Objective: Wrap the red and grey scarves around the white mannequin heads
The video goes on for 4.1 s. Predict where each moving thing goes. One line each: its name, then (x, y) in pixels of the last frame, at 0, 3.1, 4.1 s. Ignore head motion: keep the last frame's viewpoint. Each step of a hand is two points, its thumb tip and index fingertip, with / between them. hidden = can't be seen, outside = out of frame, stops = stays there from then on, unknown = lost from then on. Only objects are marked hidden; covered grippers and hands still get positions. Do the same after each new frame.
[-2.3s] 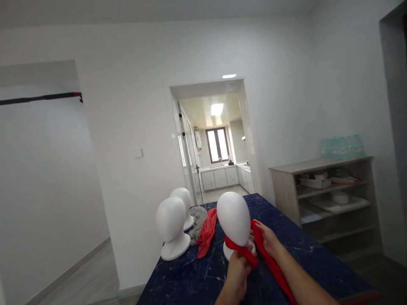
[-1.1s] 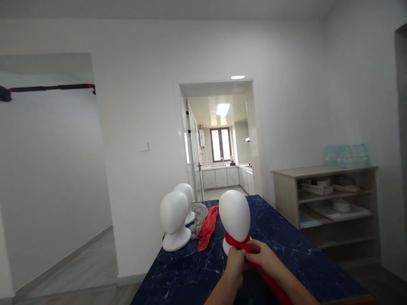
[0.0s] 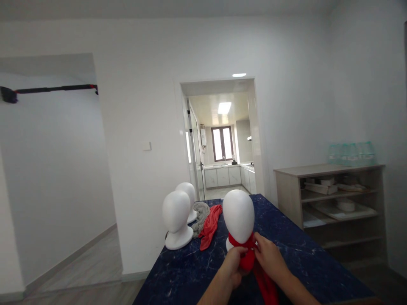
white mannequin head: (239, 219) (257, 206) hidden
dark red scarf: (248, 254) (260, 226) hidden
left hand: (248, 249)/(249, 248) (243, 261)/(233, 236) (247, 264)/(240, 244)
right hand: (259, 250)/(250, 245) (256, 221)/(263, 212) unknown

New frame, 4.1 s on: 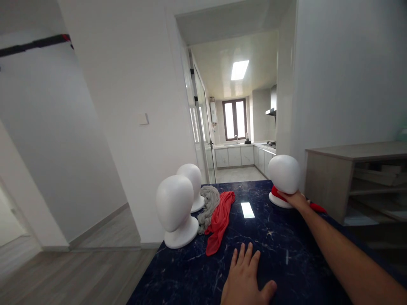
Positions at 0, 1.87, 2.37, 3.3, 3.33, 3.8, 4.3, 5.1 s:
white mannequin head: (176, 210) (171, 210) (246, 229) (257, 234) stops
coral red scarf: (220, 219) (220, 219) (220, 219) (220, 219) (220, 219) (222, 216) (220, 249) (173, 273)
left hand: (275, 291)/(261, 252) (181, 221)/(173, 213) (257, 253)/(235, 224) unknown

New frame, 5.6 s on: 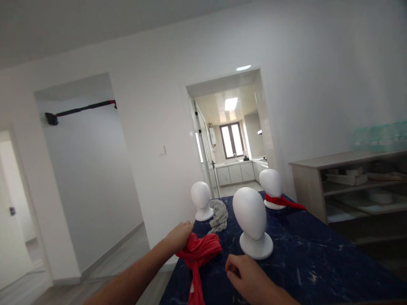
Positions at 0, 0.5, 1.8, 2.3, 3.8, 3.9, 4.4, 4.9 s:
coral red scarf: (199, 252) (210, 247) (245, 213) (252, 191) (278, 204) (280, 204) (265, 181) (250, 182)
left hand: (186, 238)/(194, 235) (212, 229)/(213, 229) (234, 186)/(233, 181) (230, 184)/(231, 187) (217, 156)/(217, 157) (216, 158)/(216, 159) (215, 177)/(214, 173) (217, 181)/(217, 178)
right hand: (232, 275)/(227, 276) (214, 263)/(217, 226) (248, 182)/(241, 181) (253, 181)/(250, 196) (296, 225)/(283, 229) (298, 224)/(285, 226) (303, 185)/(305, 191) (276, 181)/(276, 183)

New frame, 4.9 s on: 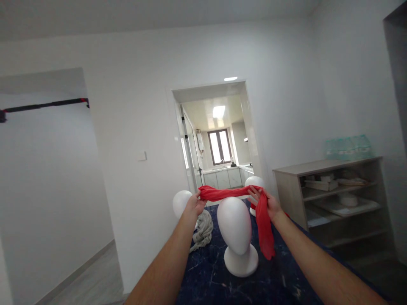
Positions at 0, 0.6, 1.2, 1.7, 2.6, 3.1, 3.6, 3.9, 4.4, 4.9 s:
coral red scarf: (234, 193) (258, 248) (255, 261) (244, 266) (242, 268) (242, 270) (242, 267) (241, 265) stops
left hand: (201, 190)/(202, 187) (199, 238)/(199, 235) (223, 264)/(223, 258) (243, 276)/(243, 264) (243, 269)/(247, 268) unknown
right hand: (261, 190)/(261, 192) (261, 224)/(259, 226) (256, 240)/(254, 241) (249, 254)/(245, 252) (246, 257)/(243, 257) (246, 259)/(247, 259) (243, 278)/(237, 261) (245, 272)/(241, 252) (253, 261)/(250, 257) (255, 265)/(247, 263)

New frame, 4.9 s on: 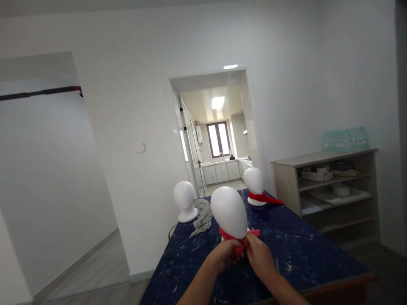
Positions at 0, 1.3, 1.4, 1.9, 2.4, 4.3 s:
white mannequin head: (230, 218) (238, 215) (236, 216) (237, 216) (237, 216) hidden
coral red scarf: (239, 244) (244, 242) (246, 242) (250, 236) (258, 238) hidden
left hand: (243, 244)/(243, 249) (242, 261)/(232, 224) (244, 258)/(231, 221) (243, 258)/(230, 221) (243, 258)/(231, 222) (241, 248)/(233, 228)
right hand: (251, 246)/(243, 245) (248, 252)/(251, 256) (252, 253)/(257, 258) (262, 232)/(266, 241) (282, 240)/(295, 245) unknown

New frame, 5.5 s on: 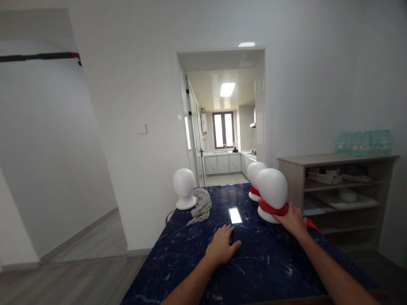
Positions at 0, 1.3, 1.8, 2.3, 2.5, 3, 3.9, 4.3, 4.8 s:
white mannequin head: (184, 187) (185, 186) (182, 182) (226, 203) (229, 210) (232, 212) stops
grey scarf: (201, 206) (201, 206) (201, 206) (201, 206) (201, 206) (201, 206) (199, 211) (197, 229) (202, 230)
left hand: (240, 244)/(234, 228) (190, 199)/(178, 193) (190, 192)/(178, 191) (231, 222)/(218, 208) (236, 228)/(222, 216) (233, 245)/(223, 221) (194, 228)/(195, 224) (190, 221)/(186, 223) (221, 204)/(218, 208)

